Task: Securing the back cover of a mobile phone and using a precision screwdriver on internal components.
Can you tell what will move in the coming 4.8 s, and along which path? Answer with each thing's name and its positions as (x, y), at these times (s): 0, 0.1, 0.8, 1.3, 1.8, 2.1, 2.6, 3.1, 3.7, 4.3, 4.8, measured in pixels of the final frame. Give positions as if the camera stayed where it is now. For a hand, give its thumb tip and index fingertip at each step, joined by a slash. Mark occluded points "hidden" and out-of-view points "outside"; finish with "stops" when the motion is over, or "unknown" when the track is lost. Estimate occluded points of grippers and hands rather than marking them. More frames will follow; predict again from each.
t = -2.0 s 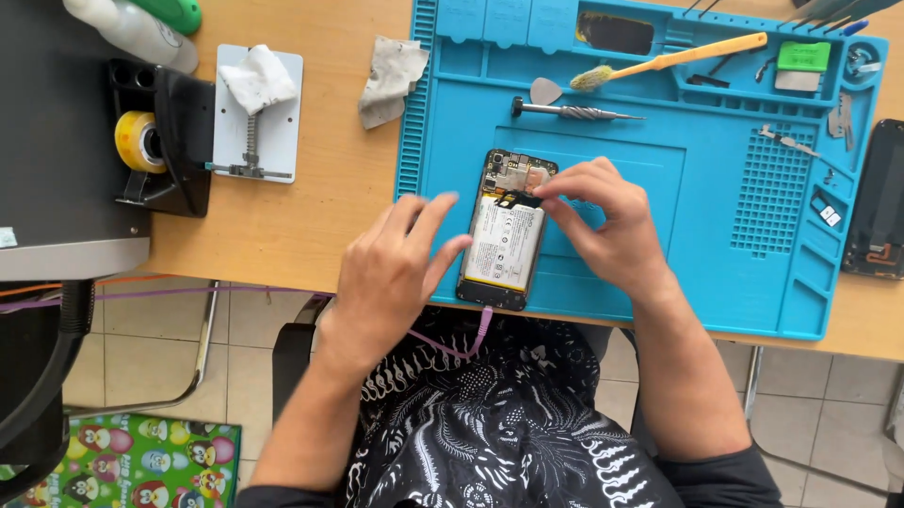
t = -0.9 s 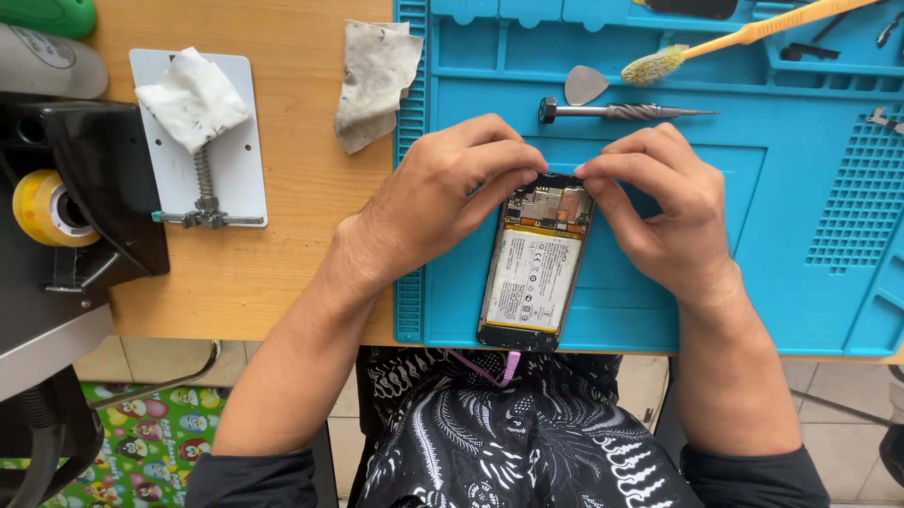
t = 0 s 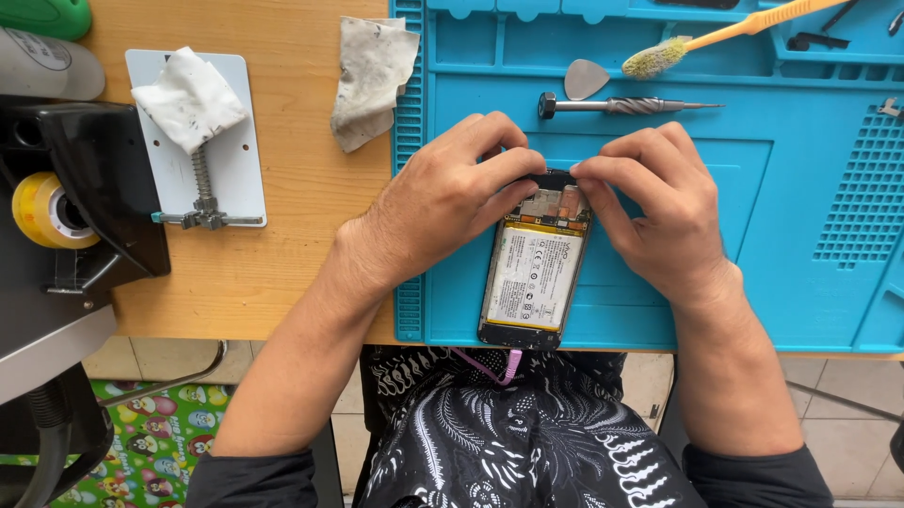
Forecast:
opened smartphone with exposed battery: (535, 262) (535, 262) (535, 262) (535, 262) (535, 262) (553, 255) (537, 271) (547, 274) (548, 280) (561, 314) (545, 332)
small black plastic cover piece: (554, 179) (554, 179) (553, 188) (558, 186) (555, 186) (566, 187) (575, 214) (622, 256) (628, 263) hidden hidden
silver precision screwdriver: (627, 106) (627, 106) (627, 106) (627, 106) (627, 106) (627, 106) (675, 120) outside outside outside outside
purple charging cable: (510, 373) (510, 373) (510, 373) (510, 373) (510, 373) (510, 373) hidden hidden (407, 307) (410, 321) (410, 321)
left hand: (536, 178)/(533, 168) (537, 179)/(534, 169) (533, 218)/(533, 172) (516, 225)/(540, 181) (583, 267)/(528, 175) (576, 254)/(536, 172) (557, 284)/(588, 212) (557, 302)/(636, 255) (561, 296)/(642, 265) (634, 301)/(706, 263) (796, 231)/(825, 164)
right hand: (583, 168)/(581, 170) (583, 169)/(581, 169) (563, 248)/(576, 185) (569, 246)/(583, 193) (589, 238)/(588, 193) (645, 220)/(644, 183) (685, 131)/(691, 118) outside outside outside outside

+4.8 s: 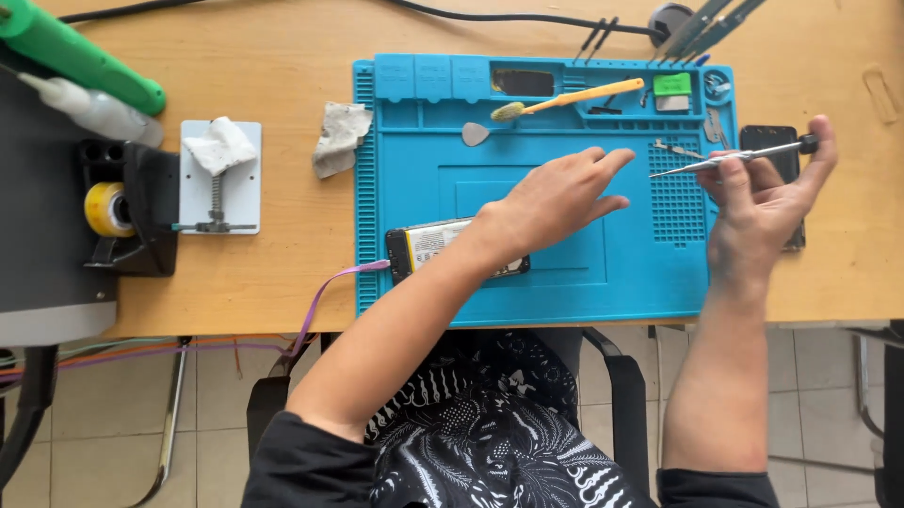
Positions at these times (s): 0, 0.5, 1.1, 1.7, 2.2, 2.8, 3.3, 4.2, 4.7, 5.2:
silver precision screwdriver: (734, 158) (626, 157) (612, 189) (611, 190) (618, 209) (625, 219) (629, 218) (566, 190) (543, 195) (535, 182)
left hand: (624, 208)/(625, 165) (540, 185)/(542, 183) (418, 182)/(431, 179) (418, 174)/(425, 183) (488, 231)/(491, 226) (520, 239)/(521, 231) (530, 233)/(533, 225) (527, 305)/(528, 242) (527, 299)/(525, 243) (518, 298)/(526, 243)
right hand: (729, 151)/(816, 123) (621, 156)/(695, 114) (603, 194)/(675, 167) (598, 198)/(652, 176) (611, 208)/(711, 195) (626, 231)/(705, 215) (626, 225)/(713, 213) (548, 204)/(601, 175) (525, 209)/(560, 180) (534, 198)/(560, 165)

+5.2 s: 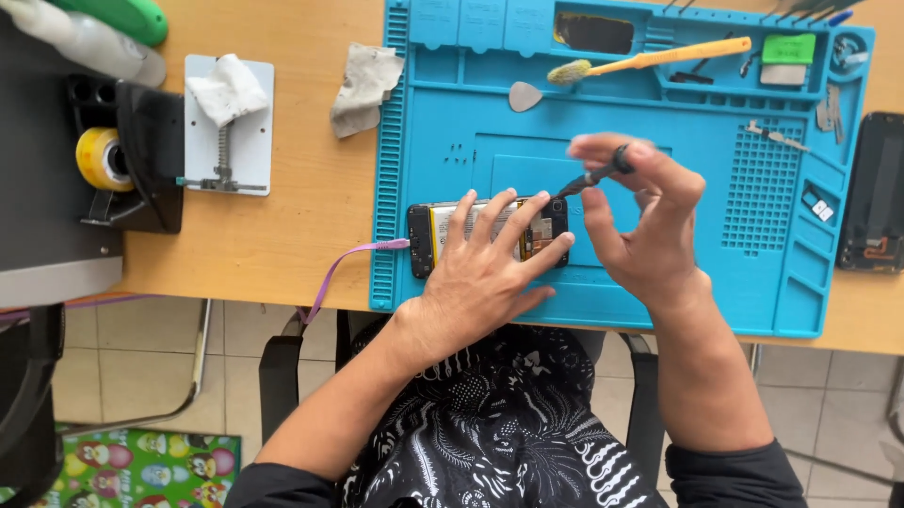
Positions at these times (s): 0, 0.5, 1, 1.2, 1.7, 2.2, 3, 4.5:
silver precision screwdriver: (592, 176) (600, 174) (584, 180) (594, 177) (585, 172) (662, 180) (680, 197) (717, 261)
left hand: (547, 294)/(567, 238) (544, 291)/(562, 240) (539, 292)/(565, 237) (541, 291)/(564, 237) (537, 284)/(560, 228) (466, 134)/(464, 160) (457, 122)/(466, 144) (596, 269)/(603, 259)
right hand: (585, 192)/(629, 161) (568, 194)/(636, 162) (573, 187)/(620, 170) (568, 196)/(638, 162) (563, 188)/(603, 163) (635, 189)/(715, 161) (655, 203)/(763, 177) (700, 268)/(818, 272)

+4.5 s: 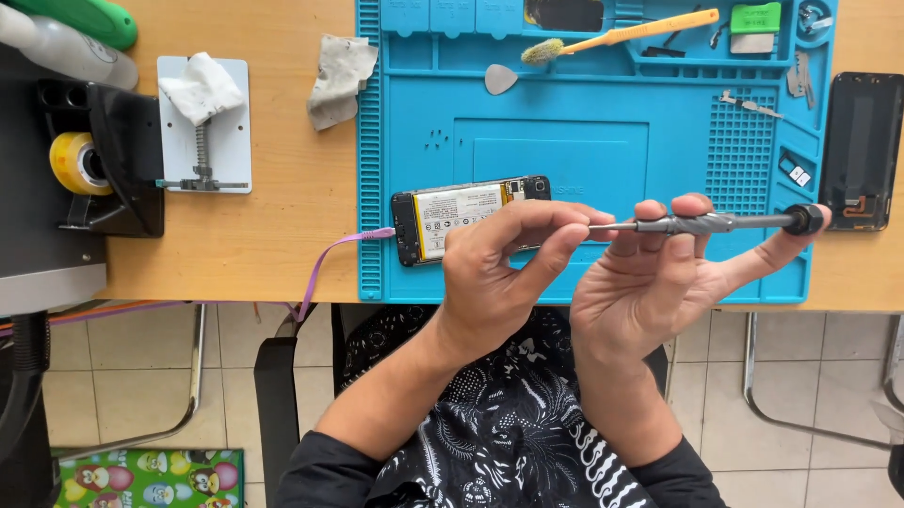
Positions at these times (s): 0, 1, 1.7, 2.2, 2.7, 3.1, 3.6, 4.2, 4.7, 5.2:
opened smartphone with exposed battery: (472, 219) (475, 202) stops
silver precision screwdriver: (702, 223) (683, 219) (617, 222) (596, 210) (608, 207) (589, 207) (577, 211) (659, 211) (659, 205) (729, 234)
left hand: (581, 232)/(587, 222) (510, 239)/(527, 176) (513, 223)/(549, 209) (514, 227)/(547, 208) (512, 232)/(548, 210) (508, 233)/(548, 210) (504, 235)/(554, 205) (424, 131)/(420, 139) (436, 142)/(426, 142) (535, 252)/(531, 242)
right hand: (685, 229)/(802, 227) (660, 213)/(794, 235) (593, 223)/(672, 222) (574, 226)/(637, 203) (578, 228)/(655, 203) (580, 226)/(625, 196) (551, 235)/(601, 200) (622, 213)/(709, 191) (629, 212)/(729, 183) (696, 226)/(835, 233)

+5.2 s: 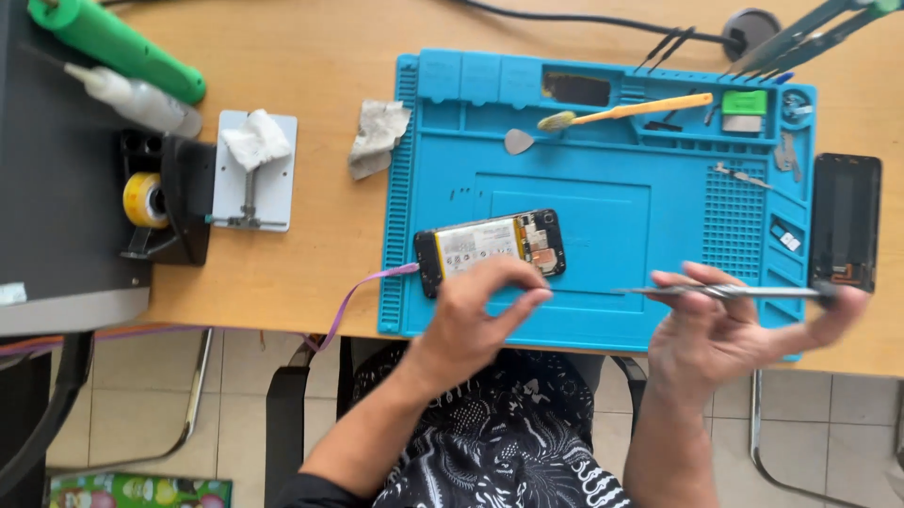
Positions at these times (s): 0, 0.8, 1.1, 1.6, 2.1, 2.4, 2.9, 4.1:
silver precision screwdriver: (723, 291) (698, 324) (688, 319) (673, 315) (664, 304) (644, 231) (602, 221) (600, 202)
left hand: (548, 298)/(545, 289) (595, 332)/(597, 321) (573, 325)/(577, 316) (567, 322)/(571, 313) (562, 317)/(565, 302) (513, 282)/(497, 243) (497, 278)/(491, 258) (394, 184)/(386, 182)
right hand: (694, 282)/(817, 296) (696, 331)/(788, 338) (671, 316)/(789, 330) (670, 321)/(768, 319) (655, 308)/(760, 309) (627, 226)/(733, 237) (583, 225)/(645, 208) (577, 215)/(643, 183)

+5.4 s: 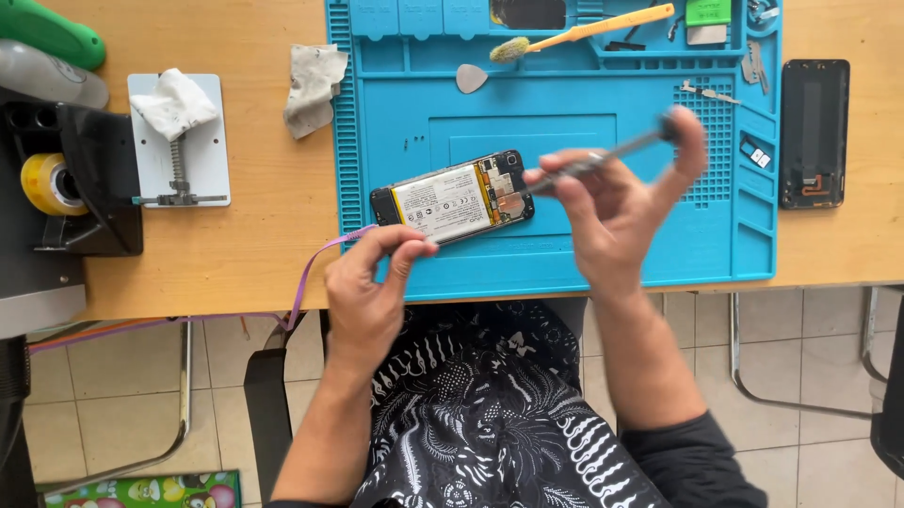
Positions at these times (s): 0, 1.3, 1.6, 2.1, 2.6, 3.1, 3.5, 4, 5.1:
silver precision screwdriver: (589, 164) (611, 210) (623, 191) (589, 147) (578, 166) (557, 160) (565, 158) (546, 158) (618, 225)
left hand: (421, 250)/(425, 241) (516, 231)/(526, 219) (526, 216)/(531, 202) (458, 209)/(446, 177) (471, 206)/(467, 190) (450, 203)/(445, 186) (393, 164)/(388, 140) (393, 117)/(401, 131) (482, 282)/(487, 274)
right hand: (558, 178)/(659, 125) (606, 220)/(688, 199) (616, 204)/(699, 182) (579, 152)/(658, 126) (562, 175)/(620, 148) (551, 177)/(591, 138) (541, 172)/(599, 133) (547, 163)/(584, 131) (597, 234)/(714, 198)

